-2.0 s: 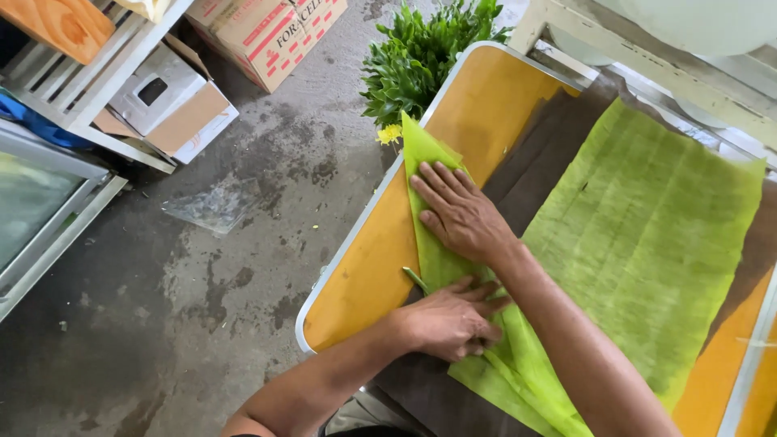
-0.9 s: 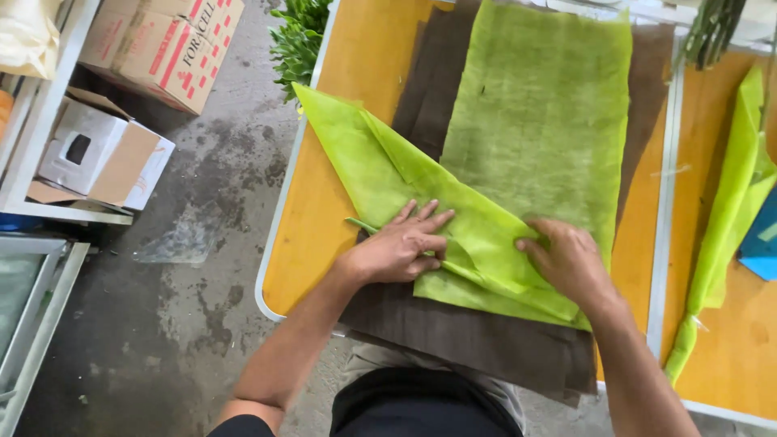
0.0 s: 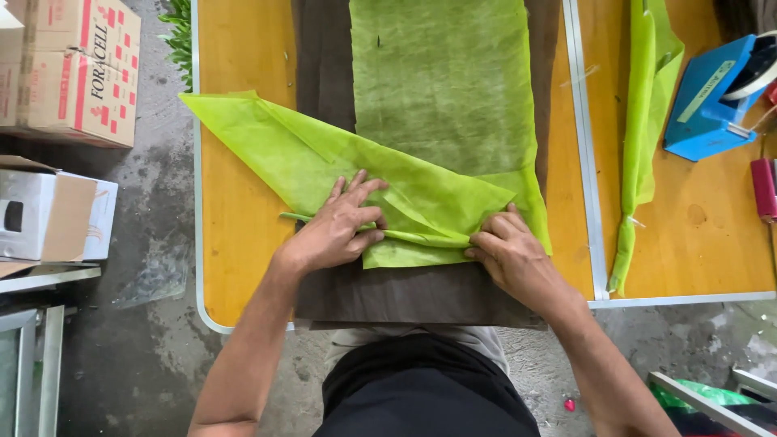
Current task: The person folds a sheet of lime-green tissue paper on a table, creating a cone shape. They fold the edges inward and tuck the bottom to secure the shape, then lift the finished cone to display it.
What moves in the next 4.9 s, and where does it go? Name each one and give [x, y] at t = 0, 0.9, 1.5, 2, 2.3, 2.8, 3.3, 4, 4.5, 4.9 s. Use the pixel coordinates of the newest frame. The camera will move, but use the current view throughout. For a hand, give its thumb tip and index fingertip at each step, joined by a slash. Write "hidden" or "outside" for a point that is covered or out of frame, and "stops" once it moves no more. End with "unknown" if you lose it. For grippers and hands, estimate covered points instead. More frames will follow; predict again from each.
lime-green tissue paper cone: [370, 182] [365, 181] [366, 184] [359, 179] [356, 176] [351, 182] [342, 174] [346, 176] [346, 175] [334, 182]
left hand: [386, 238]/[380, 235] [389, 227]/[386, 220] [392, 228]/[382, 225] [391, 228]/[386, 225] [390, 221]/[385, 221] [392, 217]/[386, 218] [396, 212]/[391, 208] [398, 209]/[394, 210] [396, 207]/[392, 209] [383, 207]/[383, 212]
right hand: [468, 251]/[472, 243] [446, 240]/[445, 236] [448, 239]/[445, 233] [464, 240]/[462, 237] [471, 238]/[472, 230] [477, 227]/[475, 223] [475, 216]/[472, 215] [489, 205]/[483, 195] [490, 208]/[488, 205] [484, 219]/[477, 212]

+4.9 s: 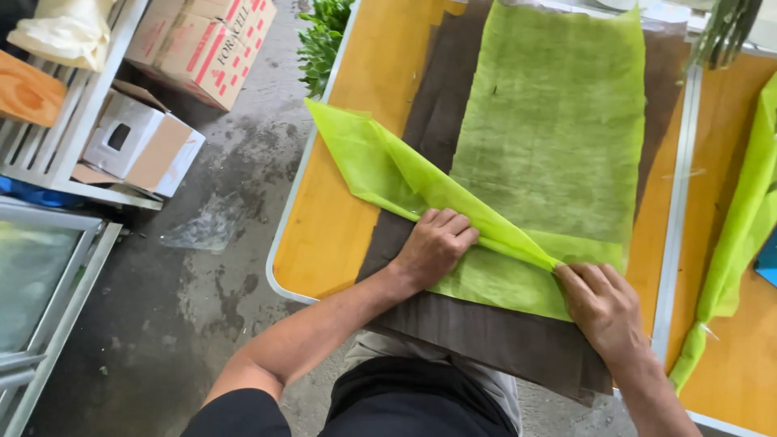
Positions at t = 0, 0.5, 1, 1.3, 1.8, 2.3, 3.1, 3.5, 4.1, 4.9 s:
lime-green tissue paper cone: [431, 197] [424, 188] [427, 189] [422, 189] [427, 188] [463, 184] [476, 208] [497, 211] [515, 187] [543, 122]
left hand: [468, 233]/[466, 238] [475, 240]/[472, 232] [472, 229]/[470, 230] [472, 229]/[470, 230] [479, 244]/[478, 228] [521, 316]/[530, 320] [417, 113]/[420, 104] [423, 81]/[434, 68] [453, 56]/[453, 41] [532, 280]/[548, 288]
right hand: [563, 276]/[558, 267] [564, 272]/[558, 260] [569, 266]/[560, 257] [570, 267]/[561, 257] [582, 279]/[570, 264] [534, 329]/[541, 320] [587, 386]/[592, 371] [591, 379]/[592, 371] [581, 366]/[591, 356] [530, 300]/[542, 293]

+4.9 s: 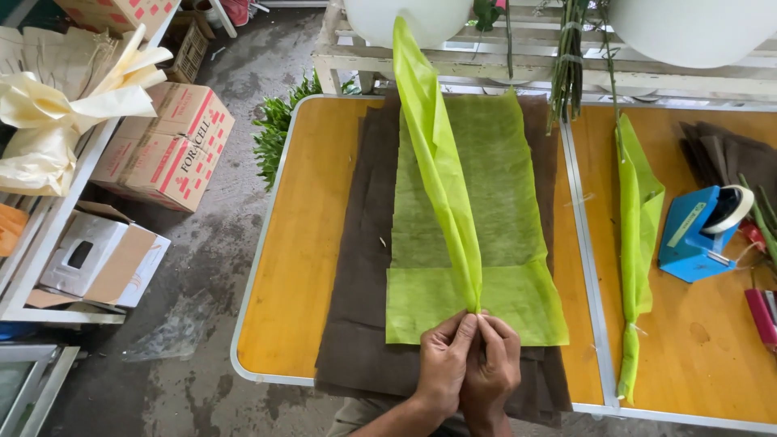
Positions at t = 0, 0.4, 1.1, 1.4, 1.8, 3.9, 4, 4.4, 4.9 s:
lime-green tissue paper cone: [443, 176] [492, 142] [554, 155] [479, 149] [472, 160] hidden hidden [495, 130] [508, 158]
lime-green tissue paper cone: [636, 237] [636, 237] [636, 237] [636, 237] [631, 234] outside outside [633, 229] [629, 227]
left hand: [468, 307]/[484, 312] [452, 298]/[462, 315] [433, 307]/[448, 313] [415, 301]/[430, 304] [411, 307]/[424, 308] unknown
right hand: [470, 326]/[478, 317] [457, 341]/[453, 319] [637, 114]/[622, 96] [708, 213]/[704, 249] [615, 335]/[615, 340] [633, 318]/[642, 326] [625, 318]/[635, 322] [606, 329]/[622, 319] [565, 146]/[546, 110]

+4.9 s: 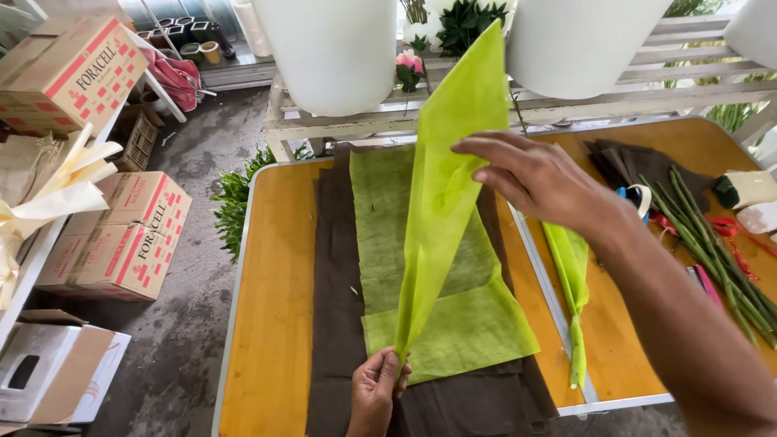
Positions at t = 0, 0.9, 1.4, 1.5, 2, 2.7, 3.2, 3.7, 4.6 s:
lime-green tissue paper cone: [443, 194] [434, 256] [405, 280] [405, 282] [411, 280] [376, 251] [382, 258] [379, 255] [355, 266]
left hand: [395, 354]/[412, 354] [347, 407]/[361, 414] [337, 404]/[348, 415] [337, 403]/[348, 415] [339, 405]/[351, 415] [409, 355]/[419, 354] [436, 354]/[443, 354] [444, 352]/[449, 344] [443, 344]/[443, 339]
right hand: [480, 178]/[460, 152] [453, 247]/[448, 241] [428, 278]/[426, 267] [432, 290]/[426, 268] [428, 269]/[439, 266] [439, 372]/[443, 343] [444, 381]/[444, 368] [445, 372]/[450, 343] [446, 357]/[438, 333]

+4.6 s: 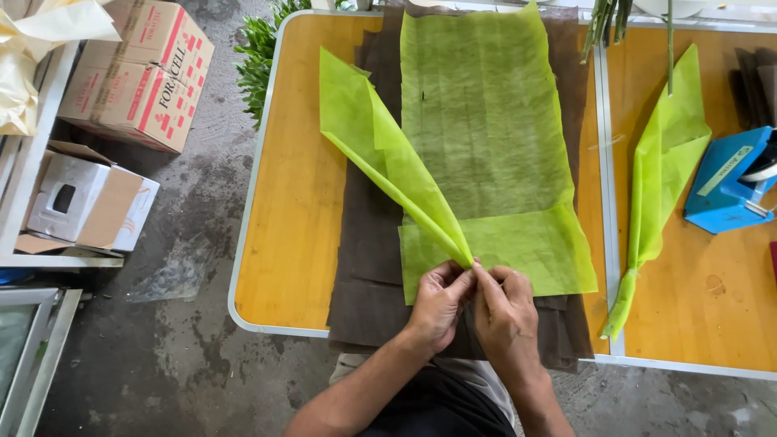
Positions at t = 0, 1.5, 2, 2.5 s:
lime-green tissue paper cone: [395, 164] [378, 202] [389, 220] [382, 215]
left hand: [476, 269]/[477, 264] [409, 251]/[415, 242] [384, 212]/[398, 197] [389, 199]/[385, 196]
right hand: [478, 286]/[476, 260] [492, 278]/[487, 270] [504, 265]/[497, 258] [502, 279]/[493, 271]

